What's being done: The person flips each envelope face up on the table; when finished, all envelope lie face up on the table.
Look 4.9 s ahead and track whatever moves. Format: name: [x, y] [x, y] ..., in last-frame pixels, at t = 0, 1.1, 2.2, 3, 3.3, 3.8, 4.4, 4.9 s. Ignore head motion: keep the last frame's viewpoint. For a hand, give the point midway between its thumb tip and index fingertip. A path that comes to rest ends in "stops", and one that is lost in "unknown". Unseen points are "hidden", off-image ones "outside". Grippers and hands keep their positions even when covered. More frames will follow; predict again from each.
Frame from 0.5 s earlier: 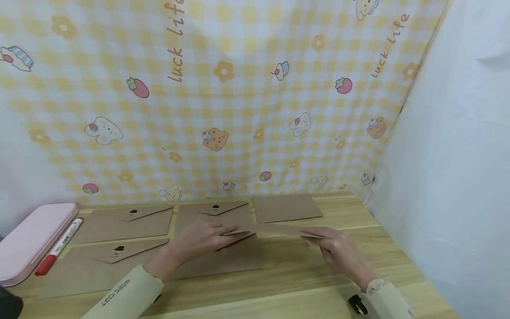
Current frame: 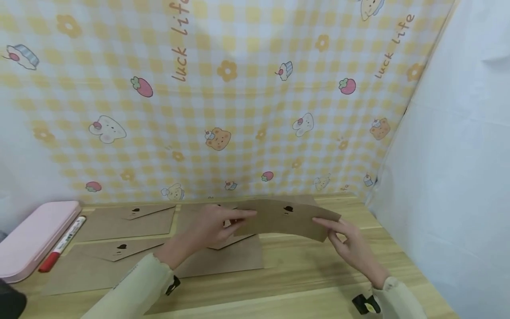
brown kraft envelope: [287, 220] [304, 241] stops
left hand: [248, 224] [277, 241] [264, 229] [263, 213] [271, 210] [270, 212] [271, 199] [268, 201]
right hand: [319, 227] [326, 235] [330, 228] [302, 205] [295, 207] [293, 207] [294, 200] [295, 202]

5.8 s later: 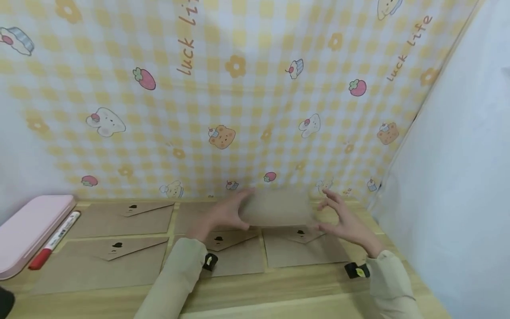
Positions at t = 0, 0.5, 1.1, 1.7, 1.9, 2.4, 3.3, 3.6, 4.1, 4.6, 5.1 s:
brown kraft envelope: [278, 207] [276, 210] [277, 217] [278, 221] [277, 220] [275, 218] [283, 206] [285, 205] [288, 201] [289, 208] [290, 211]
left hand: [249, 209] [245, 207] [248, 216] [249, 218] [247, 217] [223, 242] [240, 212] [245, 209] [256, 203] [260, 214] [258, 213]
right hand: [313, 223] [305, 236] [315, 226] [315, 222] [314, 222] [321, 229] [317, 219] [317, 216] [315, 205] [316, 209] [314, 212]

